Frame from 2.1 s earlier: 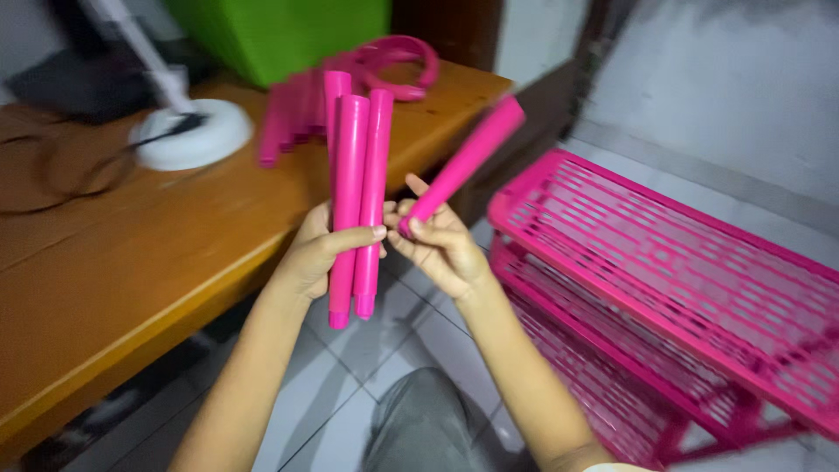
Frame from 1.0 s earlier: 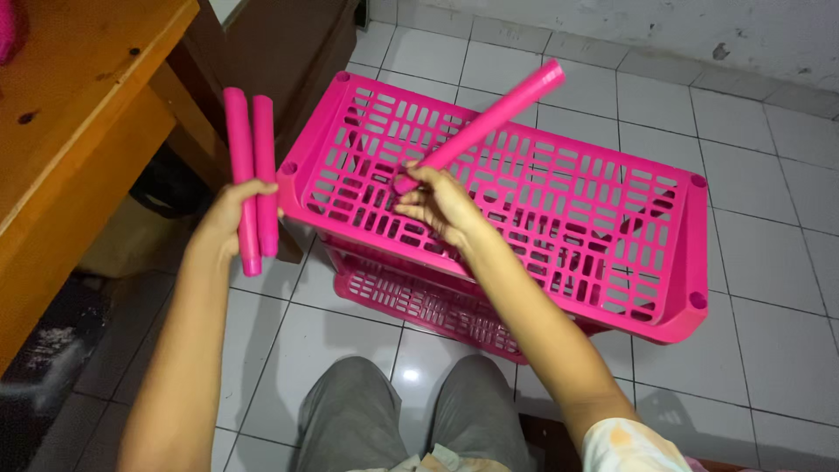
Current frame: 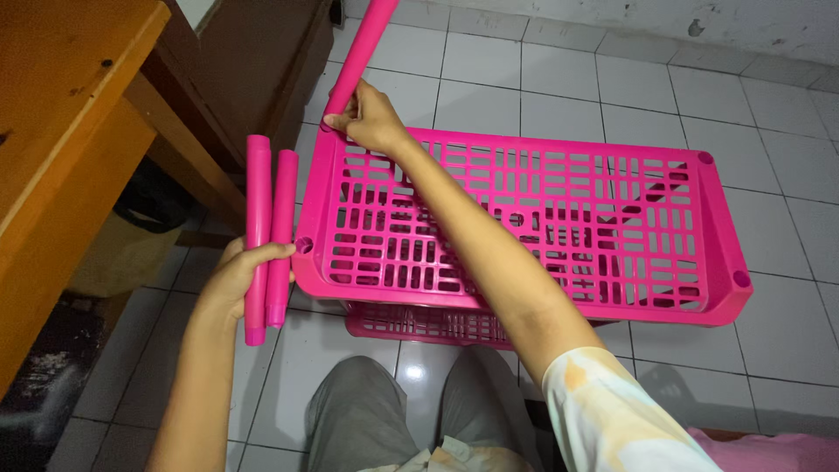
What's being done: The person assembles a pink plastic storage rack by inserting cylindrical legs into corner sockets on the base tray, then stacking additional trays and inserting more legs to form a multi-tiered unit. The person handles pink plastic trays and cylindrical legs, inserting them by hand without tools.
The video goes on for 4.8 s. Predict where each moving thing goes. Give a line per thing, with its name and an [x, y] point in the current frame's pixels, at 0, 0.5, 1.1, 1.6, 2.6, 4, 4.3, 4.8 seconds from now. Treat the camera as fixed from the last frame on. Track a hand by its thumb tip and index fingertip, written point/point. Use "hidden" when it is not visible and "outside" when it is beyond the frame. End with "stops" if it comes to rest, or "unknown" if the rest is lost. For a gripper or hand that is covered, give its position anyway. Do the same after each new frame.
pink cylindrical leg: [359, 59] [332, 59] [313, 55] [338, 88] stops
pink cylindrical leg: [282, 236] [283, 234] [265, 228] [357, 243] [813, 83] [749, 61] [745, 63] [757, 62]
pink cylindrical leg: [258, 240] [261, 241] [244, 237] [323, 232] [520, 119] [534, 122] [533, 123] [527, 122]
pink cylindrical leg: hidden hidden [217, 143] [344, 124] [523, 96] [538, 100] [538, 100] [537, 86]
left hand: [289, 247]/[289, 237] [293, 249]/[294, 236] [282, 244]/[277, 228] [367, 247]/[368, 228] [512, 154]/[494, 133] [533, 154]/[514, 132] [531, 154]/[514, 133] [551, 139]/[529, 128]
right hand: [328, 121]/[339, 103] [327, 127]/[336, 114] [320, 133]/[339, 126] [386, 194]/[408, 247] [685, 114]/[692, 108] [675, 121]/[691, 121] [670, 121]/[697, 125] [669, 134]/[710, 105]

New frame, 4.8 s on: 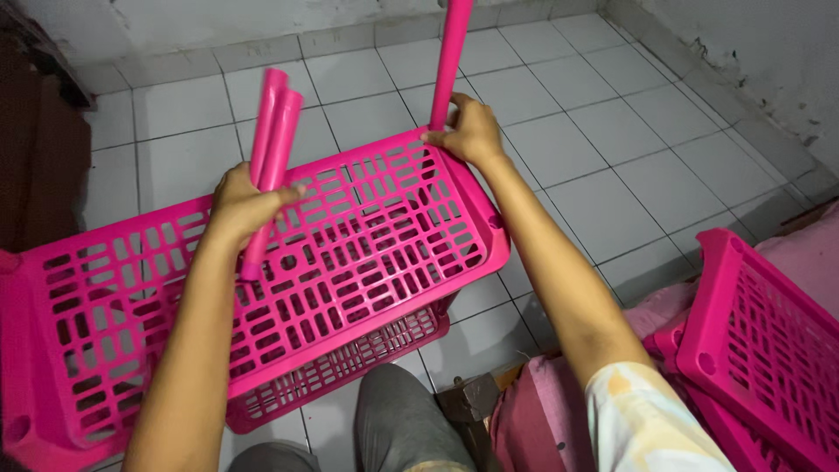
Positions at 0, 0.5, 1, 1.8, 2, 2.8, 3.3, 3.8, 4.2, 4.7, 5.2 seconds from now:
pink cylindrical leg: [450, 63] [457, 148] stops
pink cylindrical leg: [273, 181] [200, 258] outside outside [7, 368] outside outside outside outside outside outside
pink cylindrical leg: [264, 142] [151, 206] outside outside outside outside outside outside outside outside outside
left hand: [305, 190]/[282, 184] [258, 231]/[240, 253] [6, 404]/outside outside outside [46, 461]/[56, 422] [46, 469]/[62, 433] [46, 470]/[64, 431] [50, 470]/[63, 436] outside/[63, 433] outside/[52, 439]
right hand: [424, 140]/[447, 102] [265, 337]/[283, 315] [237, 450]/[204, 427] outside/[133, 461] [87, 436]/[63, 405] [21, 450]/[7, 420] [26, 463]/[21, 435] [39, 465]/[37, 436] outside/[30, 453] [36, 471]/[27, 447] [23, 470]/[38, 437]

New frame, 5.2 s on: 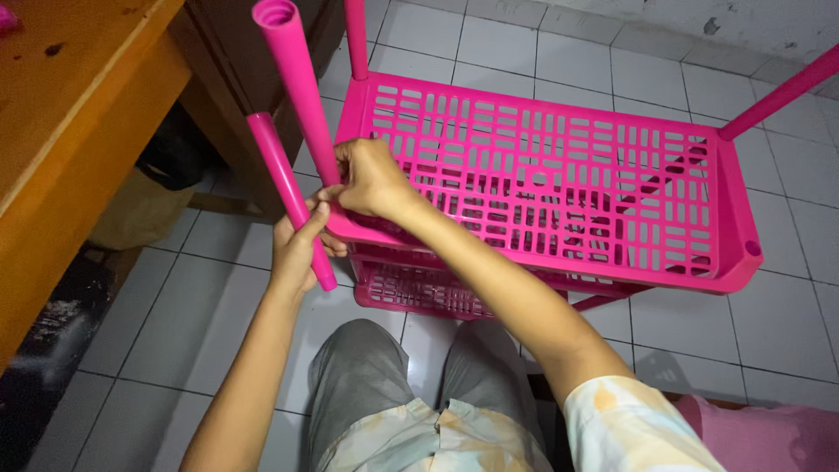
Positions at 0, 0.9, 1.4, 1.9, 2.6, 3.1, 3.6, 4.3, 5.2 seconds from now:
pink cylindrical leg: [304, 94] [308, 160] stops
pink cylindrical leg: [292, 202] [505, 199] [756, 210] outside [798, 190] [741, 156] [719, 147] [737, 151] [708, 143]
left hand: [324, 204]/[333, 194] [494, 260]/[485, 226] [626, 254]/[606, 224] [577, 253]/[628, 229] [532, 232]/[583, 204] [532, 232]/[580, 204] [531, 233]/[583, 203] [535, 241]/[585, 213] [760, 439]/[755, 366]
right hand: [327, 197]/[343, 181] [495, 217]/[479, 210] [681, 228]/[675, 214] [774, 236]/[802, 227] [711, 208]/[734, 192] [682, 205]/[719, 179] [676, 210]/[707, 191] [682, 215]/[716, 208] outside

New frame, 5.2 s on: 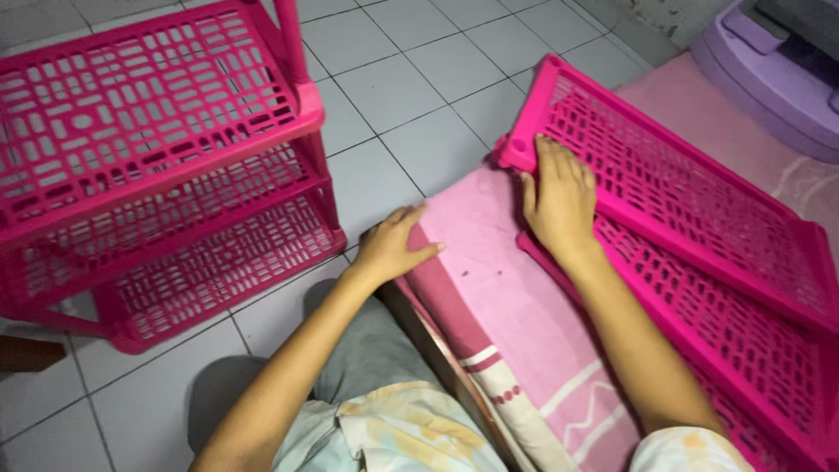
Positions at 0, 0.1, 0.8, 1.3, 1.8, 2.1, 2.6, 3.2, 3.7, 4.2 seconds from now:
pink perforated plastic tray: [675, 199] [682, 198] [701, 149] [689, 118] [642, 118] [541, 81] [142, 105] [2, 116] outside outside
left hand: [442, 249]/[419, 199] [451, 248]/[416, 190] [505, 174]/[477, 164] [559, 145]/[524, 128] [513, 195]/[507, 165] [312, 211]/[325, 176] outside outside [65, 16]/[51, 40] [65, 8]/[54, 45]
right hand: [525, 177]/[540, 137] [528, 177]/[540, 141] [530, 182]/[550, 154] [549, 189]/[565, 160] [590, 205]/[584, 157] [672, 99]/[749, 59] [423, 72]/[417, 78] [299, 90]/[292, 85] [255, 99]/[252, 90] [261, 42]/[255, 57]

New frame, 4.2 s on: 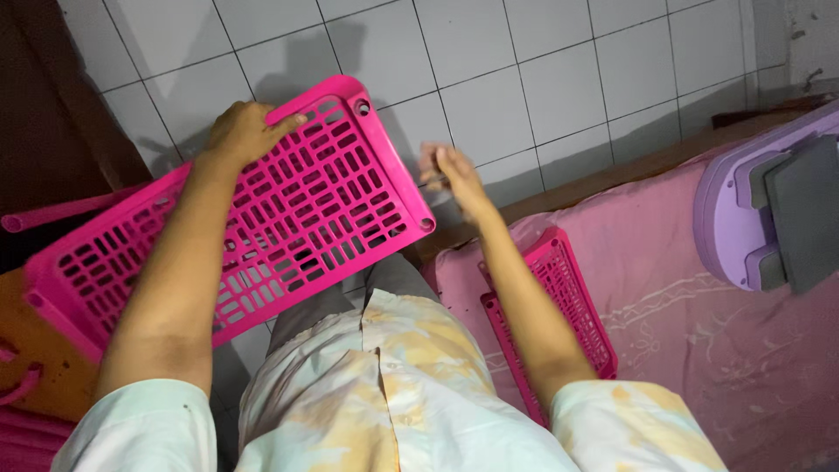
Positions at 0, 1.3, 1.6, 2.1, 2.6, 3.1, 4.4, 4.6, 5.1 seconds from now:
pink perforated plastic tray: [233, 240] [234, 224] [237, 224] [240, 220] [238, 225] [238, 228] [210, 237] [214, 224] [227, 207]
left hand: [305, 122]/[281, 129] [309, 129]/[283, 130] [310, 130]/[285, 133] [311, 130]/[282, 135] [306, 134]/[281, 141] [302, 134]/[302, 102] [336, 56]/[330, 69] [353, 118]/[342, 110] [383, 216]/[402, 172]
right hand: [440, 153]/[427, 149] [373, 129]/[367, 102] [365, 136]/[364, 108] [371, 138]/[363, 109] [358, 119]/[360, 118] [346, 125]/[351, 116] [396, 166]/[380, 161] [423, 202]/[402, 193] [422, 210]/[421, 170]

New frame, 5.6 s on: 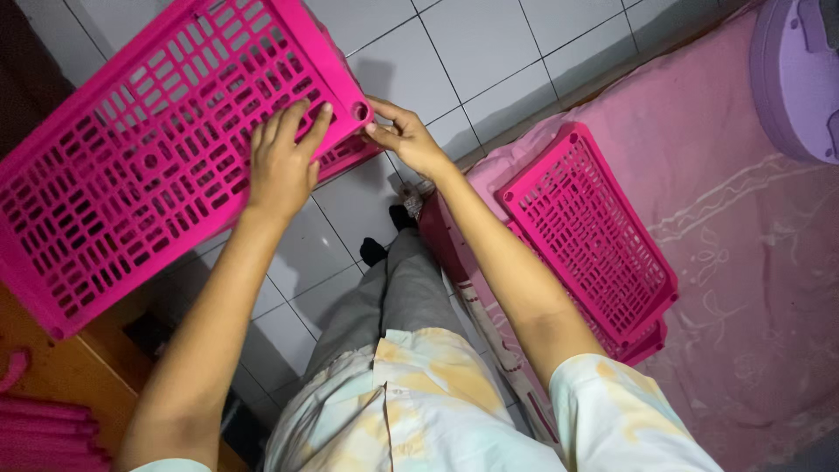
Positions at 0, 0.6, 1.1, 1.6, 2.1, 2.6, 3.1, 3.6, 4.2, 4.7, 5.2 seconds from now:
pink perforated plastic tray: [151, 160] [156, 165] [156, 170] [156, 164] [148, 165] [138, 155] [94, 159] [184, 138] [182, 127] [175, 121] [175, 122]
left hand: [316, 162]/[328, 105] [315, 175]/[334, 124] [316, 178]/[335, 128] [320, 178]/[339, 135] [323, 182]/[337, 136] [326, 207]/[303, 148] [62, 295]/outside [78, 280]/[35, 261] [113, 271]/[99, 262] [130, 259]/[50, 247] [129, 274]/[64, 230]
right hand: [370, 125]/[359, 98] [370, 136]/[359, 115] [372, 138]/[354, 116] [377, 144]/[357, 123] [367, 142]/[358, 118] [365, 150]/[362, 127] [304, 166]/[312, 134] [83, 297]/[12, 288] [110, 282]/[53, 275] [124, 276]/[83, 272] [114, 284]/[93, 271]

